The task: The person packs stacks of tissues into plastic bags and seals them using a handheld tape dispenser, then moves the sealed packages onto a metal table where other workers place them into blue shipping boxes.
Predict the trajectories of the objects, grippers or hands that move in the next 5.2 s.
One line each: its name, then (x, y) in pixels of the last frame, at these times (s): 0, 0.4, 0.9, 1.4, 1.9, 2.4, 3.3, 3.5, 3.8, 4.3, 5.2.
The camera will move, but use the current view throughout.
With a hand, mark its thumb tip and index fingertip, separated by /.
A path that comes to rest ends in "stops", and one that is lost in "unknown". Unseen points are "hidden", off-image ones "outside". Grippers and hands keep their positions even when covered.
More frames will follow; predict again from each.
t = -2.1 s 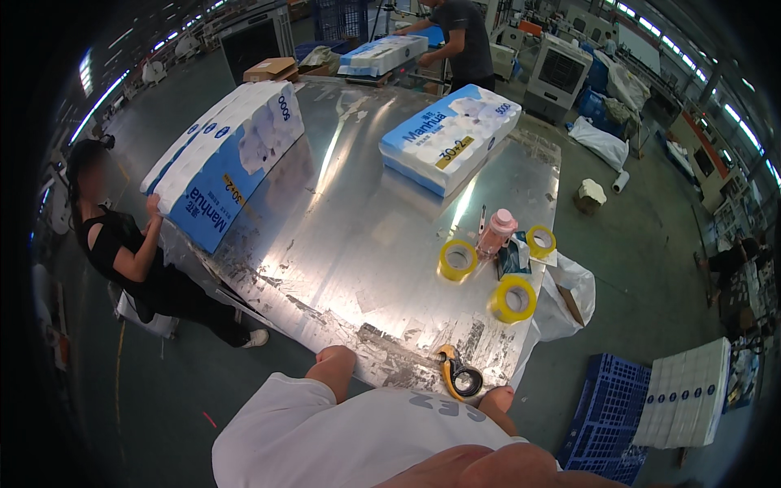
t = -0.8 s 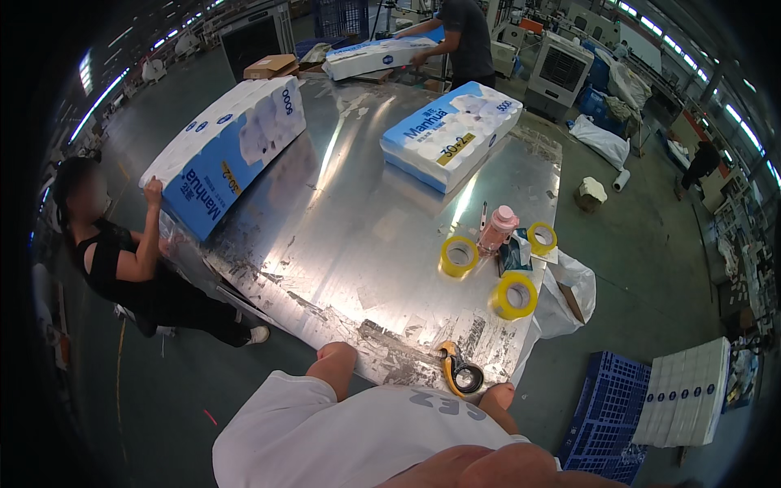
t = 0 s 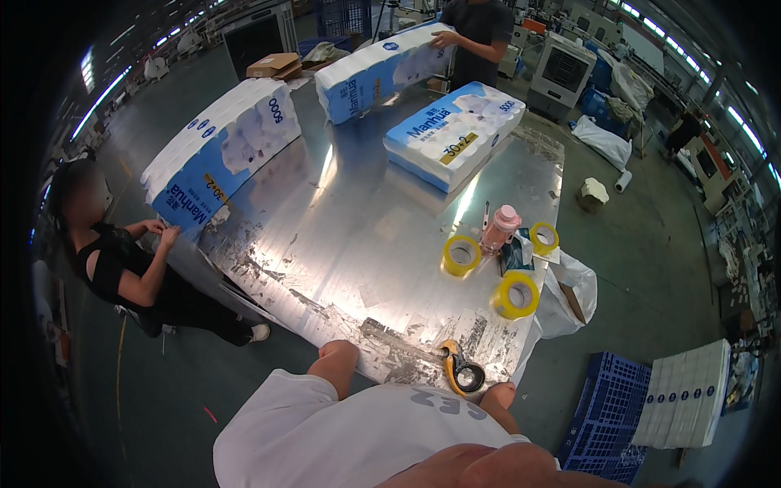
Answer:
left hand: (345, 365)/(340, 366) (345, 367)/(340, 366) (346, 366)/(341, 365) (346, 366)/(342, 365) (345, 365)/(340, 363) (346, 365)/(342, 363) (344, 363)/(340, 361) (343, 364)/(339, 361) (343, 368)/(337, 364) (341, 361)/(336, 368) (324, 356)/(330, 357)
right hand: (514, 387)/(508, 392) (515, 388)/(508, 393) (516, 387)/(507, 391) (515, 388)/(507, 392) (511, 385)/(502, 390) (515, 388)/(505, 392) (513, 387)/(504, 392) (513, 387)/(504, 391) (514, 387)/(506, 391) (514, 386)/(508, 389) (492, 390)/(500, 391)

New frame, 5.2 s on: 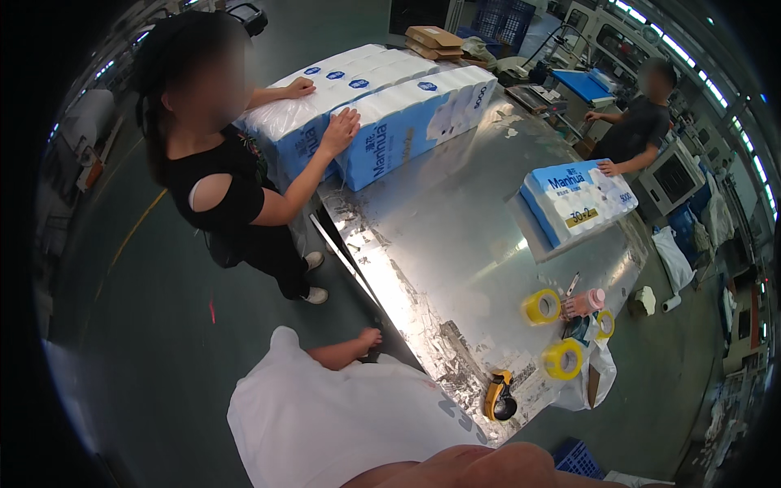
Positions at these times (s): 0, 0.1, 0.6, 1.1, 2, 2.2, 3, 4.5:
left hand: (379, 329)/(382, 332) (366, 317)/(369, 319) (395, 304)/(402, 306) (359, 395)/(325, 402) (265, 354)/(268, 349) (249, 346)/(242, 347) (373, 354)/(387, 372) (416, 287)/(419, 307)
right hand: (501, 424)/(505, 427) (482, 417)/(487, 418) (434, 406)/(435, 406) (427, 406)/(427, 406) (421, 430)/(420, 431) (426, 423)/(426, 423) (430, 424)/(429, 423) (488, 428)/(487, 420)

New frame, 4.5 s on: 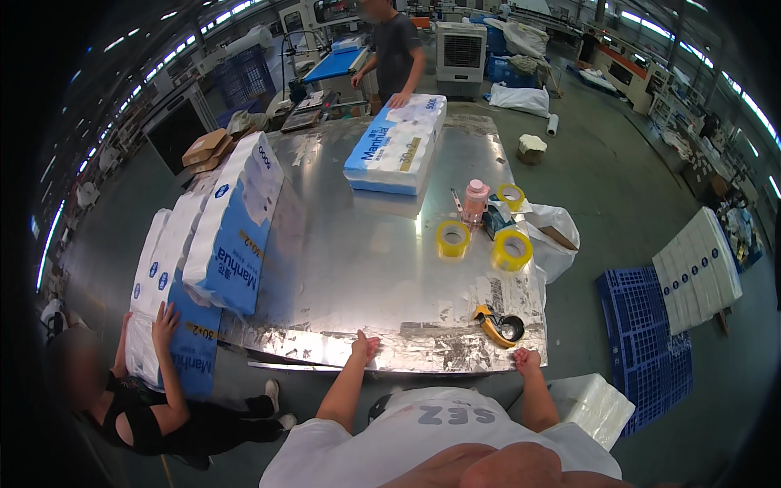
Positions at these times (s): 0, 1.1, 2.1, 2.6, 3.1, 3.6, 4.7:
bundle of blue and white tissue packs with clear plastic bag: (171, 311) (171, 311) (171, 311) (171, 311) (214, 416) (247, 447) outside
left hand: (360, 328)/(378, 338) (359, 330)/(379, 339) (362, 327)/(384, 337) (329, 355)/(325, 351) (262, 453)/(260, 452) (308, 469)/(302, 472) (440, 423)/(443, 426)
right hand: (527, 351)/(519, 348) (527, 352)/(519, 348) (531, 354)/(527, 343) (533, 353)/(530, 341) (536, 345)/(533, 341) (520, 386)/(515, 384) outside

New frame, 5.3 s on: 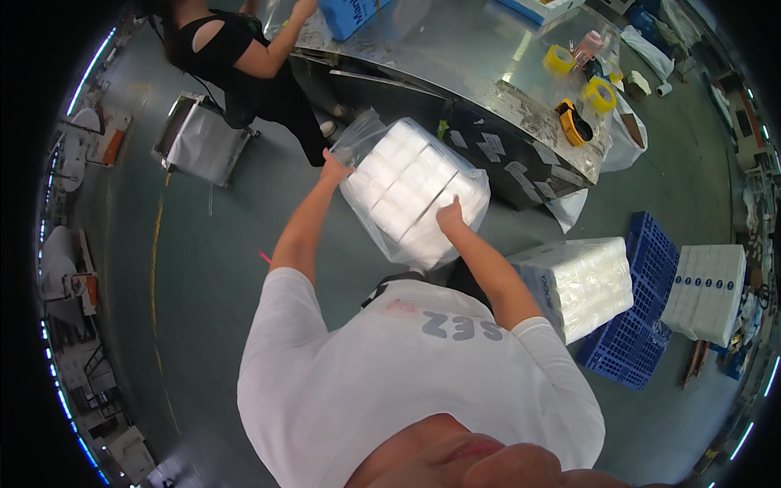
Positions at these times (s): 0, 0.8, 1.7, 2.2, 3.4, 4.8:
bundle of blue and white tissue packs with clear plastic bag: (411, 192) (408, 208) (479, 268) (463, 263) stops
left hand: (345, 177)/(320, 160) (359, 168)/(350, 170) (370, 248)/(368, 261) (340, 224)/(335, 232) (456, 210)/(461, 220) (404, 288)/(405, 280)
right hand: (437, 221)/(434, 217) (478, 254)/(482, 255) (544, 297)/(542, 298) (563, 274)/(563, 275) (507, 243)/(509, 244) (502, 314)/(501, 308)

